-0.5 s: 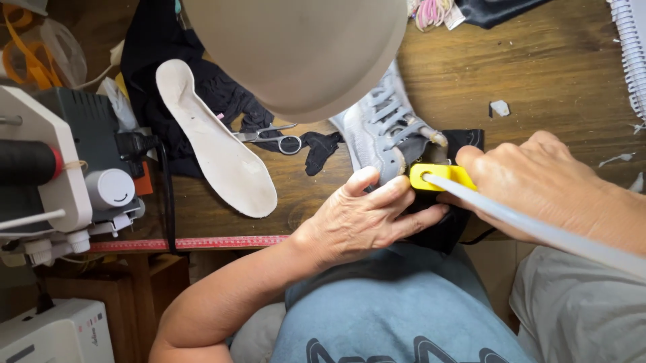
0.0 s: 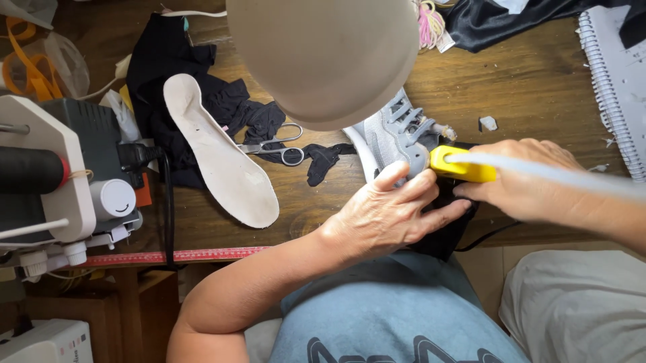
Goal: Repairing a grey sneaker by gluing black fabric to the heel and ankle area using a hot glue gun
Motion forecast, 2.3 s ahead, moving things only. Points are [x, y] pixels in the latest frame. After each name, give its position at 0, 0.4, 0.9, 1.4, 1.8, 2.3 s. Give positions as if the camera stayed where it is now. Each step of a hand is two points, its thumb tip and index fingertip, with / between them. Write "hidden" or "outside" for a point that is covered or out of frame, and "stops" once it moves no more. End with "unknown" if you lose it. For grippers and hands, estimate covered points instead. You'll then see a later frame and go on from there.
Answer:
grey sneaker: [396, 139] [411, 130] [408, 128] [409, 127] [410, 122] [411, 121]
left hand: [434, 205]/[465, 199] [426, 203]/[459, 195] [438, 210]/[447, 210] stops
right hand: [456, 192]/[459, 170] [457, 184]/[494, 174] [465, 192]/[489, 187] [456, 188]/[489, 175] [450, 186]/[485, 167] [454, 186]/[476, 165]

